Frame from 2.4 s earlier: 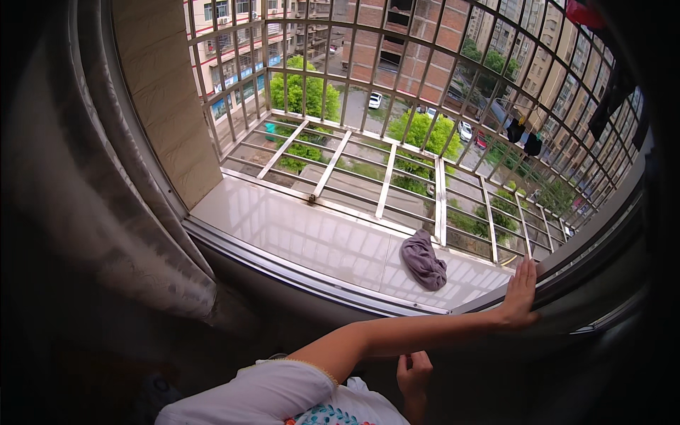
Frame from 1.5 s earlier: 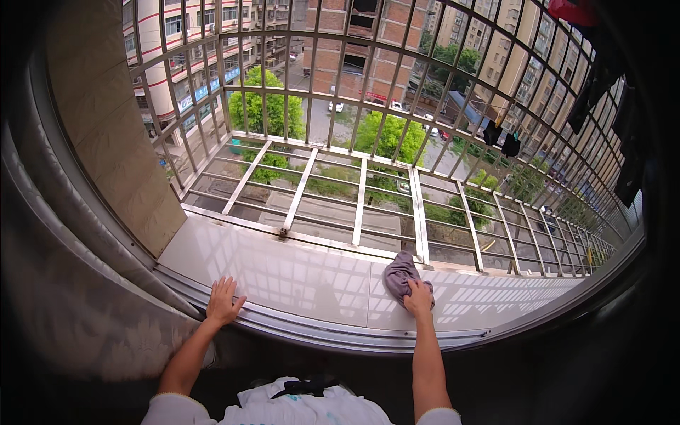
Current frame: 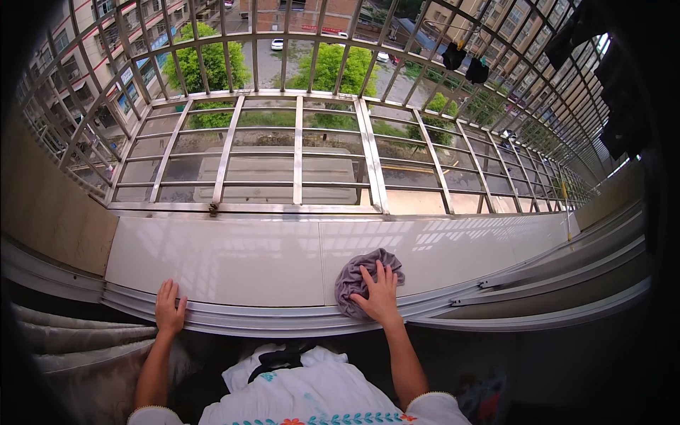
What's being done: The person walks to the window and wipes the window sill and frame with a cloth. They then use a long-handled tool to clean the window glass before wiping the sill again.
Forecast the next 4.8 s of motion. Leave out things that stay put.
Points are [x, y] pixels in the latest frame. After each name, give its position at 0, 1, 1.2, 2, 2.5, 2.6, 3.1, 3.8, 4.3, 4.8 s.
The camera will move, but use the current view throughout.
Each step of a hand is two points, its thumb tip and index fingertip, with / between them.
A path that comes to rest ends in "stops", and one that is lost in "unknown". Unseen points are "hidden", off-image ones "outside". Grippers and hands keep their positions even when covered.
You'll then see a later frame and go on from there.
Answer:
purple-grey cloth: [367, 282] [387, 223] [348, 225] [385, 242] [322, 278] [349, 268] [255, 263] [339, 250] [186, 262] [198, 262]
left hand: [184, 299]/[175, 284] [180, 303]/[172, 287] [179, 303]/[171, 287] [185, 302]/[175, 287] [191, 300]/[180, 285] [191, 299]/[180, 285] [196, 301]/[183, 286] [149, 300]/[138, 286] [154, 295]/[143, 285] [154, 296]/[141, 284]
right hand: [351, 297]/[361, 269] [372, 225]/[384, 217] [324, 238]/[339, 223] [361, 251]/[379, 240] [343, 283]/[342, 263] [356, 286]/[364, 263] [249, 294]/[253, 259] [336, 271]/[339, 251] [205, 292]/[186, 270] [227, 289]/[202, 277]

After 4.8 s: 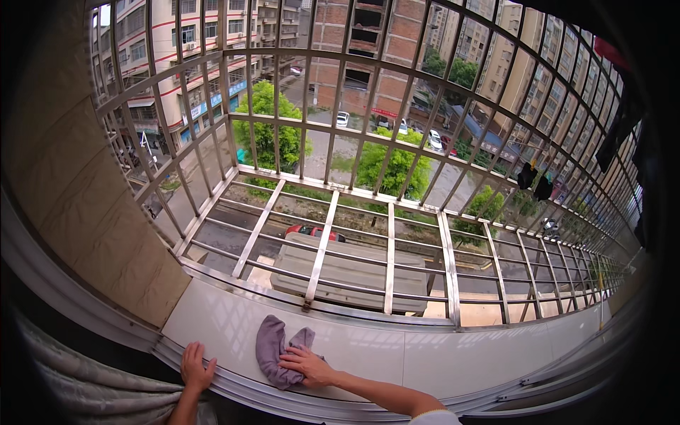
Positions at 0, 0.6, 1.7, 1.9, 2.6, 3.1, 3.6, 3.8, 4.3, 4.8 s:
purple-grey cloth: [283, 351] [197, 325] [278, 319] [322, 330] [422, 338] [375, 379] [426, 365] [441, 371] [416, 382] [418, 377]
right hand: [299, 375]/[276, 361] [206, 354]/[191, 333] [282, 339]/[282, 319] [327, 348]/[331, 328] [435, 344]/[428, 328] [405, 379]/[408, 358] [455, 362]/[453, 353] [468, 386]/[464, 380] [445, 409]/[443, 406] [447, 405]/[447, 407]

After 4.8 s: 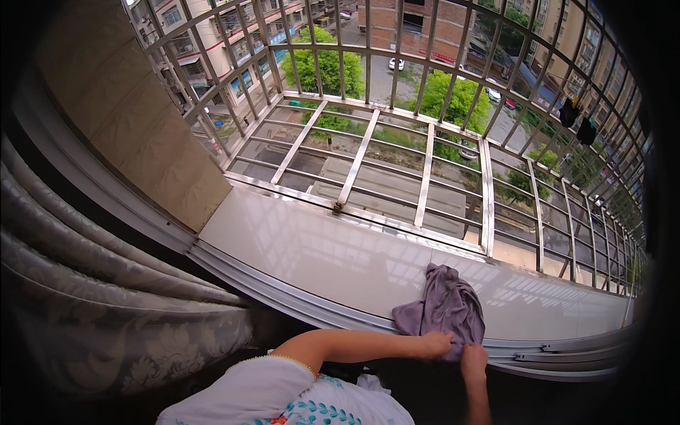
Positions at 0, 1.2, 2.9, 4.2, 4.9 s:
purple-grey cloth: [444, 309] [408, 302] [246, 251] [378, 267] [366, 268]
left hand: [436, 353]/[438, 351] [405, 348]/[406, 345] [205, 262]/[206, 262] [361, 271]/[367, 263] [278, 253]/[278, 242]
right hand: [466, 351]/[466, 353] [432, 349]/[432, 346] [212, 262]/[213, 262] [383, 274]/[380, 261] [351, 289]/[354, 260]

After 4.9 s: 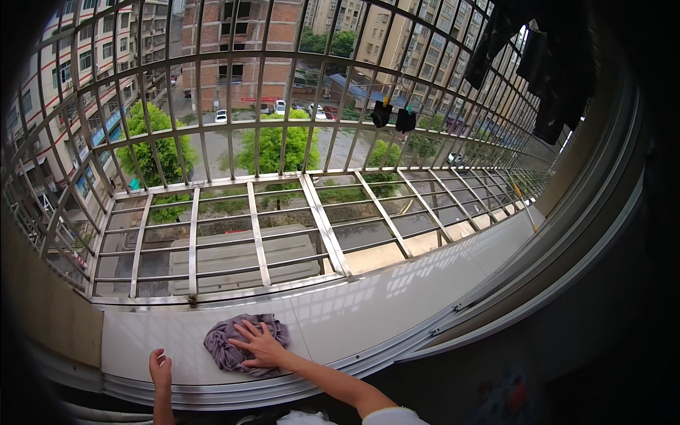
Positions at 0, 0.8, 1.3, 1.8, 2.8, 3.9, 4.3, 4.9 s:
purple-grey cloth: [243, 342] [309, 355] [267, 350] [319, 338] [239, 354] [139, 366] [125, 340] [114, 277]
left hand: [168, 361]/[162, 351] [152, 382]/[143, 374] [150, 379]/[142, 372] [146, 379]/[139, 371] [158, 385]/[147, 376] [161, 387]/[140, 377] [151, 379]/[137, 371] [140, 341]/[126, 328]
right hand: [244, 365]/[229, 340] [318, 361]/[309, 349] [265, 367]/[259, 352] [321, 348]/[318, 334] [249, 374]/[242, 360] [154, 384]/[128, 372] [128, 346]/[113, 329] [117, 277]/[107, 261]

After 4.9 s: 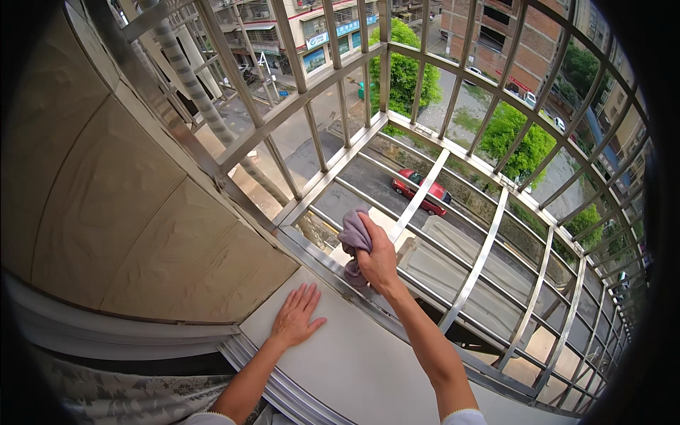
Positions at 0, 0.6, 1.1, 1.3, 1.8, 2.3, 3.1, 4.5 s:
purple-grey cloth: [356, 244] [294, 238] [350, 267] [352, 237] [288, 215] [286, 212] [292, 237] [299, 209]
right hand: [360, 246]/[359, 217] [307, 258]/[302, 239] [379, 267]/[373, 253] [355, 228]/[353, 207] [287, 220]/[287, 212] [295, 222]/[296, 215] [311, 264]/[308, 248] [295, 229]/[283, 210]

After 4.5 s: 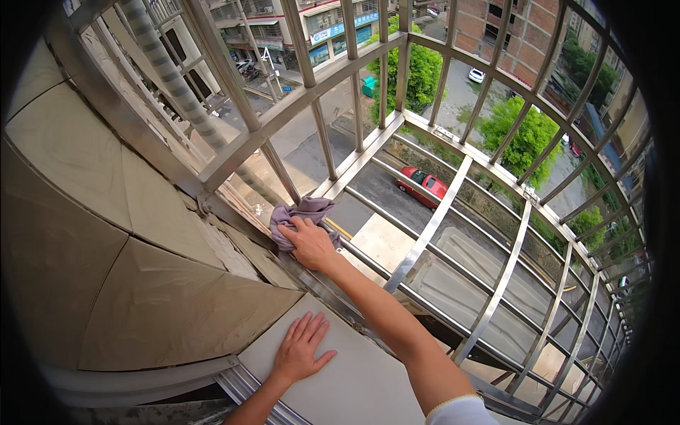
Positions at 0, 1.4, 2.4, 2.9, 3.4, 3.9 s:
purple-grey cloth: [302, 223] [346, 241] [359, 193] [341, 157] [341, 170] [346, 175]
left hand: [333, 353]/[325, 325] [333, 349]/[322, 320] [395, 285]/[385, 271] stops
right hand: [297, 246]/[284, 225] [353, 267]/[352, 249] [363, 191]/[368, 176] [346, 161]/[348, 155] [350, 182]/[338, 165] [349, 186]/[346, 170]

